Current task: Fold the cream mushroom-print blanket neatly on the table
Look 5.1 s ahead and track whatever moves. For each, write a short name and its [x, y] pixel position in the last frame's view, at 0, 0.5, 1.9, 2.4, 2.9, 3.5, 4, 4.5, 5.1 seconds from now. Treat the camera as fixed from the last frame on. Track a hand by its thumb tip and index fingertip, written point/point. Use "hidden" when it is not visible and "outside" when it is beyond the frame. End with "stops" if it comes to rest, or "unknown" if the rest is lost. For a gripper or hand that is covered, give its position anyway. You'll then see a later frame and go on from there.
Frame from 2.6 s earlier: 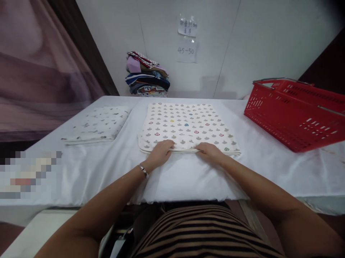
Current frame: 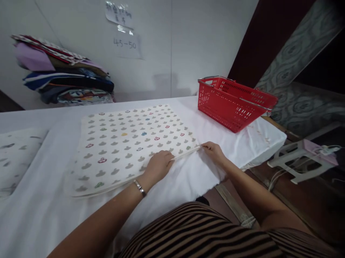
left hand: [172, 160]/[173, 161] [179, 156]/[178, 159] [177, 155]/[176, 158] [177, 158]/[175, 160] [177, 159]/[176, 160] [177, 156]/[176, 158] [176, 156]/[175, 157] [175, 160]/[177, 161] [174, 160]/[175, 161]
right hand: [204, 148]/[200, 147] [194, 149]/[191, 150] [195, 150]/[193, 152] [195, 149]/[193, 150] [196, 152]/[194, 152] [195, 150]/[195, 152] [194, 149]/[195, 150] [195, 151]/[194, 151] [197, 151]/[193, 150]

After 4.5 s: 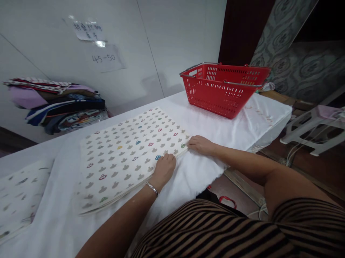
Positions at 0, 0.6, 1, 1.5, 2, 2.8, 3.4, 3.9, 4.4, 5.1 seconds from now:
cream mushroom-print blanket: [132, 150] [132, 151] [132, 151] [131, 150] [131, 150] [137, 151] [141, 154] [136, 150] [136, 149] [132, 150]
left hand: [171, 162]/[174, 162] [169, 163]/[172, 163] [171, 163]/[174, 163] [172, 163]/[176, 163] [173, 166]/[177, 165] [180, 165]/[180, 166] unknown
right hand: [190, 149]/[190, 149] [191, 148]/[188, 148] [194, 148]/[191, 148] [195, 149]/[191, 149] [174, 142]/[172, 135] [156, 128]/[159, 121] [131, 127]/[133, 122] [142, 127]/[143, 122] [163, 130]/[163, 124] [201, 148]/[190, 145]

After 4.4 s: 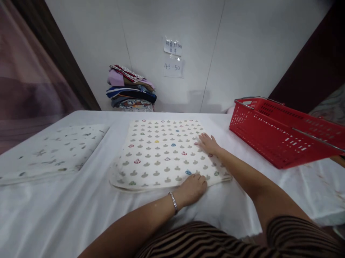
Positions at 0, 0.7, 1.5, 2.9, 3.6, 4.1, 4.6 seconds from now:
left hand: [202, 186]/[203, 187] [199, 182]/[203, 180] [199, 181]/[203, 177] [183, 189]/[186, 188] [132, 191]/[138, 187] [128, 193]/[133, 192] [122, 198]/[125, 198]
right hand: [198, 143]/[198, 136] [235, 184]/[225, 174] [232, 179]/[229, 179] [231, 178]/[235, 180] [170, 187]/[168, 189] [147, 191]/[150, 194] [147, 194]/[145, 195]

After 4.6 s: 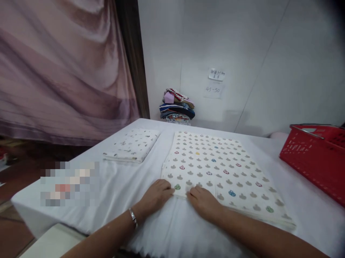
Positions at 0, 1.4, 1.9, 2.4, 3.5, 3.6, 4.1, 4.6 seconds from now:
cream mushroom-print blanket: [210, 164] [206, 169] [205, 161] [205, 156] [212, 158] [210, 156] stops
left hand: [173, 193]/[173, 195] [179, 134]/[177, 134] [179, 124]/[175, 125] [177, 137]/[172, 134] [177, 173]/[178, 173] [178, 175]/[179, 176] [179, 174]/[178, 178] [177, 174]/[176, 179]
right hand: [191, 198]/[188, 199] [236, 144]/[241, 145] [238, 134]/[240, 135] [242, 146]/[248, 145] [189, 177]/[187, 179] [188, 177]/[186, 178] [186, 175]/[184, 177] [184, 176]/[182, 178]

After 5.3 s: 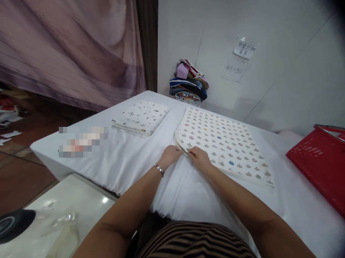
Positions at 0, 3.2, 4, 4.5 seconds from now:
left hand: [183, 151]/[180, 157] [184, 146]/[183, 148] [181, 150]/[180, 153] [181, 150]/[180, 153]
right hand: [189, 153]/[187, 155] [208, 165]/[205, 163] [205, 168]/[204, 169] [201, 168]/[199, 168]

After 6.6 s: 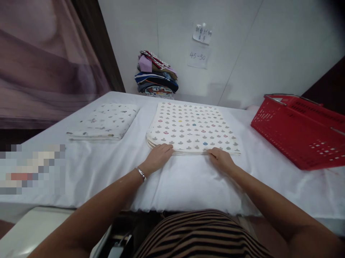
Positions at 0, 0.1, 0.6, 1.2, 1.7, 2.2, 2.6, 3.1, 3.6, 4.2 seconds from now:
left hand: [170, 154]/[172, 154] [175, 154]/[177, 153] [183, 151]/[183, 152] [184, 151]/[184, 150] [183, 151]/[182, 152] [187, 150]/[189, 150] [187, 149]/[188, 151] [188, 152]/[188, 153] [186, 149]/[187, 151] [193, 152]/[199, 150]
right hand: [210, 154]/[205, 153] [211, 154]/[206, 153] [210, 151]/[206, 151] [209, 151]/[206, 152] [210, 151]/[206, 151] [209, 150]/[205, 151] [210, 148]/[206, 148] [209, 151]/[205, 152] [211, 152]/[206, 151] [219, 154]/[209, 149]

